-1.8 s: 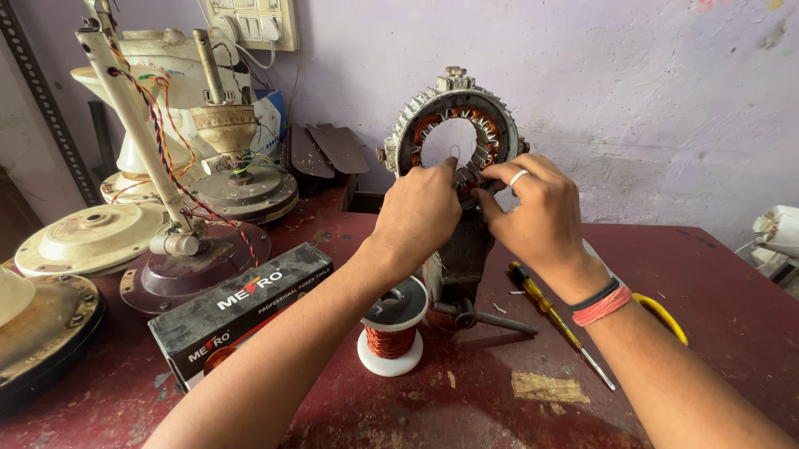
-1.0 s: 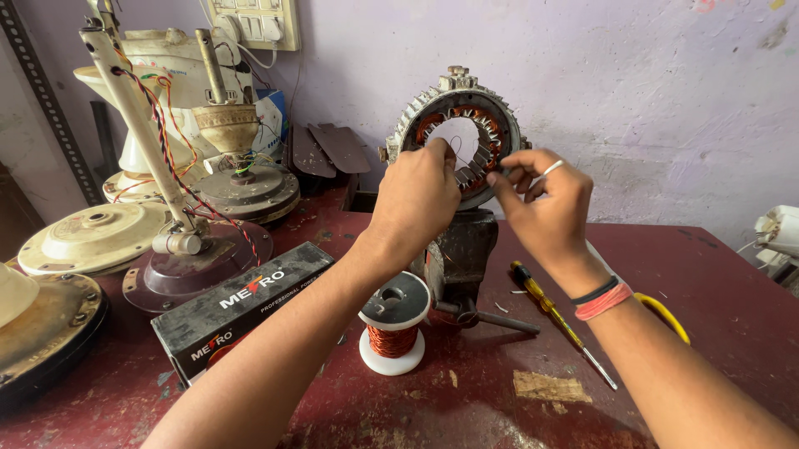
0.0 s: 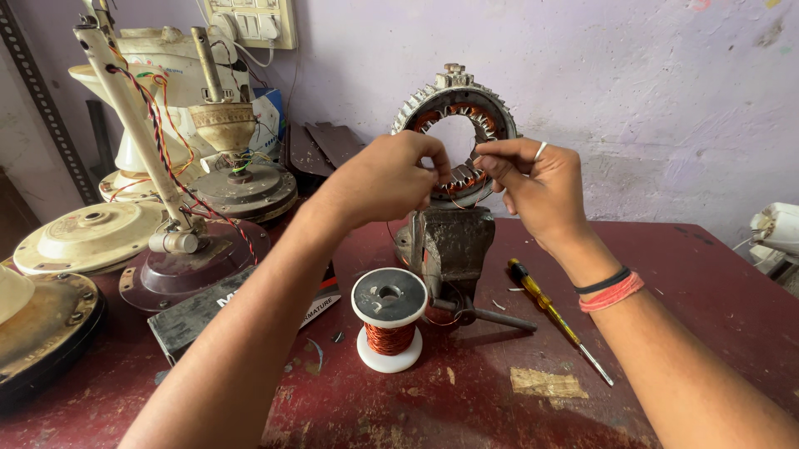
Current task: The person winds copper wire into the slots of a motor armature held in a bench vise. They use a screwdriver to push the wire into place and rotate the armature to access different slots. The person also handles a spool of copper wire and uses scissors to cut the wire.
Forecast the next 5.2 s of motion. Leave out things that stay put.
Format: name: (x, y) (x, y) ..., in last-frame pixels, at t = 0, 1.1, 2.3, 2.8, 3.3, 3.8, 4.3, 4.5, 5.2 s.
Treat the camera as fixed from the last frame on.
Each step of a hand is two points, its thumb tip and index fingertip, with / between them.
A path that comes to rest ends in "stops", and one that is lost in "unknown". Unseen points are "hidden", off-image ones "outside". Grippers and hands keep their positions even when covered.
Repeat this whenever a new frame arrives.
strand of copper wire: (459, 190) (452, 176) (447, 200) (438, 226) (443, 204) (453, 188) (455, 189) (453, 191) (451, 210)
left hand: (423, 178)/(442, 181) (450, 165)/(439, 192) (451, 179)/(447, 210) (445, 172)/(445, 204) (435, 165)/(427, 208) (367, 125)/(390, 127) (373, 122)/(437, 153) (369, 125)/(443, 162) (370, 135)/(448, 167)
right hand: (480, 161)/(475, 152) (481, 196)/(478, 163) (478, 190)/(476, 180) (440, 225)/(446, 238) (458, 191)/(465, 188) (460, 192)/(461, 175) (459, 197)/(458, 184) (453, 198)/(454, 187) (455, 215)/(455, 208)

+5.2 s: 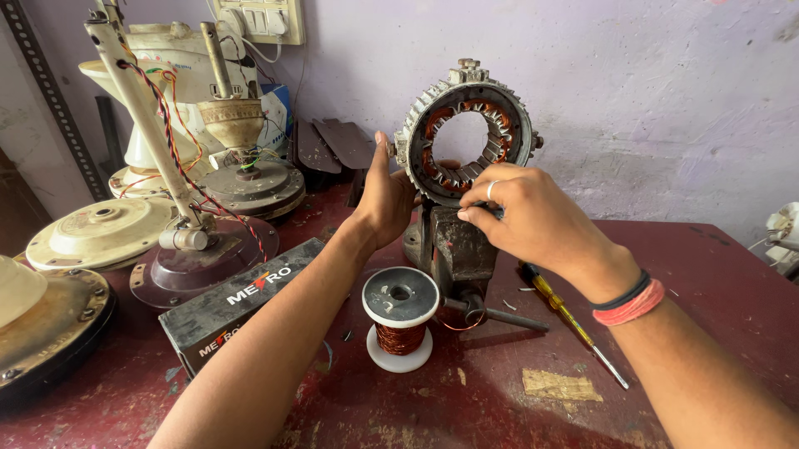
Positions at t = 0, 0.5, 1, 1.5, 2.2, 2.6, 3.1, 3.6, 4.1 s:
strand of copper wire: (461, 208) (457, 212) (455, 205) (456, 207) (475, 253) stops
left hand: (379, 132)/(457, 165) (388, 139)/(454, 165) (385, 135)/(450, 151) (396, 138)/(448, 149) (391, 137)/(451, 156) (391, 133)/(449, 155) (387, 123)/(447, 143) (421, 130)/(445, 150) (419, 127)/(444, 146)
right hand: (465, 214)/(466, 206) (462, 217)/(464, 212) (468, 205)/(463, 205) (464, 209)/(457, 205) (491, 168)/(558, 115) (482, 174)/(486, 144) (484, 177)/(489, 156) (487, 184)/(486, 138) (505, 153)/(497, 120)

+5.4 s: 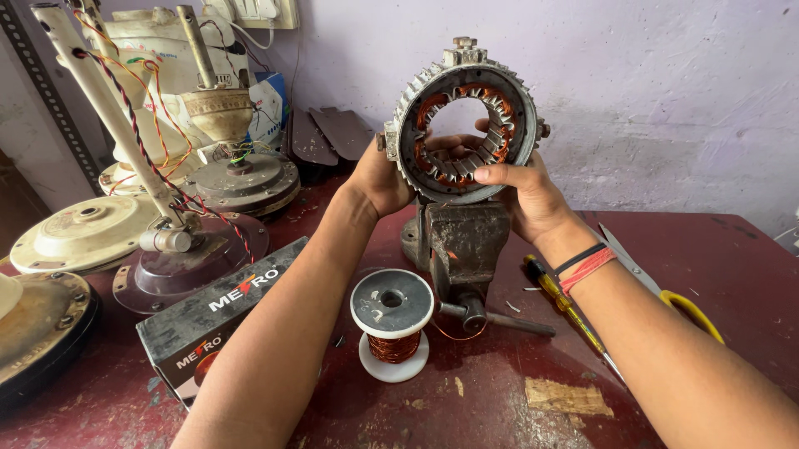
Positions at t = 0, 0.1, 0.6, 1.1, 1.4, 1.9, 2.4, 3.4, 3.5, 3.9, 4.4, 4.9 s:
strand of copper wire: (456, 259) (456, 259) (456, 259) (456, 259) (456, 259) (456, 259) (456, 259) (459, 241) (462, 256) (470, 271) (481, 239) (490, 243)
left hand: (414, 123)/(452, 142) (428, 132)/(448, 142) (442, 144)/(454, 137) (440, 137)/(435, 132) (437, 139)/(447, 145) (451, 147)/(437, 146) (441, 150)/(441, 147) (473, 180)/(425, 247) (479, 221)/(444, 263) (478, 280)/(442, 299) (493, 295)/(454, 319) (516, 344)/(501, 347)
right hand: (483, 174)/(477, 127) (483, 172)/(475, 130) (480, 172)/(468, 145) (481, 170)/(466, 151) (481, 172)/(470, 144) (485, 173)/(469, 154) (482, 176)/(468, 154) (485, 181)/(470, 156) stops

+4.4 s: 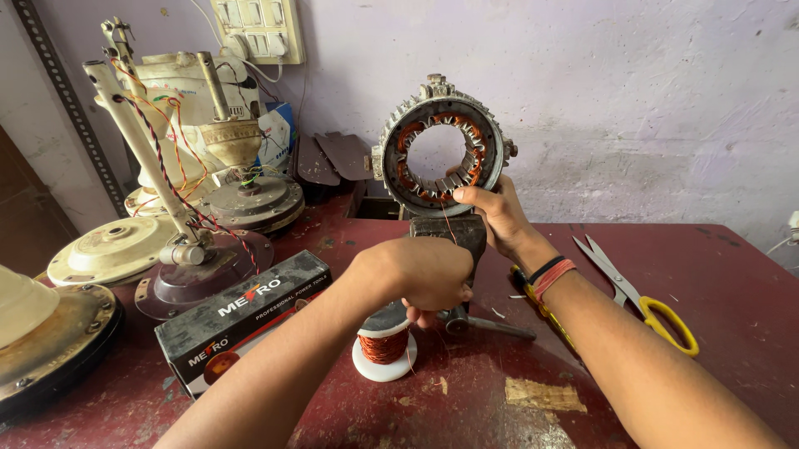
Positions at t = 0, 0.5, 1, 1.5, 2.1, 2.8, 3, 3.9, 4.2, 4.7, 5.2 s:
strand of copper wire: (453, 243) (464, 248) (482, 272) stops
left hand: (466, 294)/(432, 316) (488, 339)/(476, 342) (494, 309)/(443, 299) (397, 204)/(327, 139) (410, 202)/(334, 121) (407, 211)/(407, 202) (407, 198)/(405, 194) (458, 262)/(447, 262) (185, 43)/(221, 52) (422, 168)/(386, 120) (447, 199)/(441, 176)
right hand: (461, 195)/(451, 177) (460, 196)/(451, 175) (462, 194)/(449, 177) (474, 171)/(454, 148) (479, 166)/(482, 125) (472, 171)/(480, 144) (474, 169)/(474, 151) (476, 168)/(465, 140) (477, 167)/(462, 156) (461, 187)/(456, 154) (462, 202)/(463, 149)

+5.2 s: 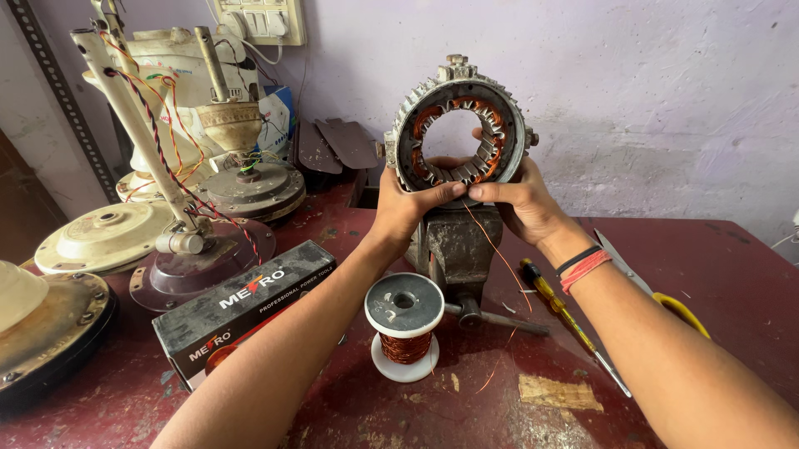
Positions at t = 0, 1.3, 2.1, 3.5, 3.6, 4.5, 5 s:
yellow-handled screwdriver: (571, 323) (571, 323) (571, 323) (587, 246) (605, 185) (470, 82) (446, 101)
left hand: (461, 189)/(454, 165) (458, 184)/(442, 157) (456, 187)/(429, 162) (455, 184)/(435, 163) (456, 184)/(440, 164) (456, 184)/(438, 167) (457, 184)/(435, 168)
right hand: (476, 193)/(475, 137) (474, 183)/(474, 152) (477, 183)/(474, 156) (566, 212)/(578, 222) (591, 158)/(604, 170) (488, 85)/(498, 63) (460, 98)/(477, 72)

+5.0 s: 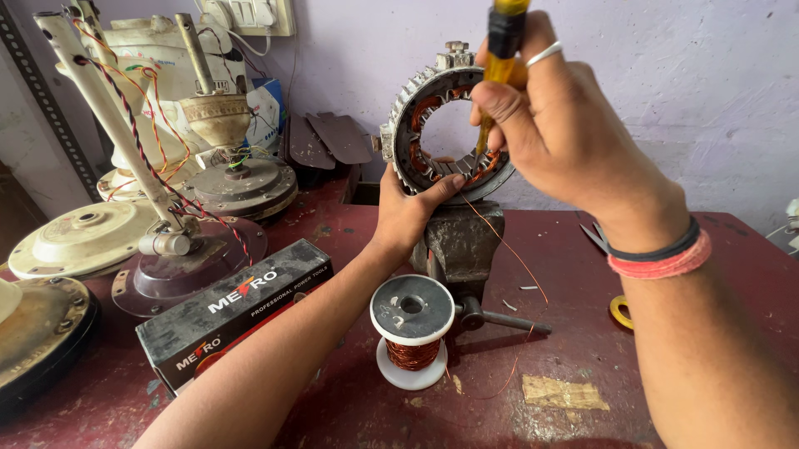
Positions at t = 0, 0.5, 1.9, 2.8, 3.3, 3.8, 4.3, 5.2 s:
yellow-handled screwdriver: (496, 79) (461, 91) (597, 149) (604, 186) (572, 220) (554, 232) (540, 221) (571, 201)
left hand: (459, 179)/(435, 163) (460, 179)/(437, 159) (462, 183)/(422, 141) (463, 181)/(431, 148) (462, 180)/(434, 150) stops
right hand: (470, 86)/(487, 57) (452, 106)/(446, 73) (536, 160)/(550, 146) (549, 177)/(560, 167) (530, 198)/(533, 197) (512, 194)/(514, 194) (502, 184)/(497, 180) (512, 176)/(503, 176)

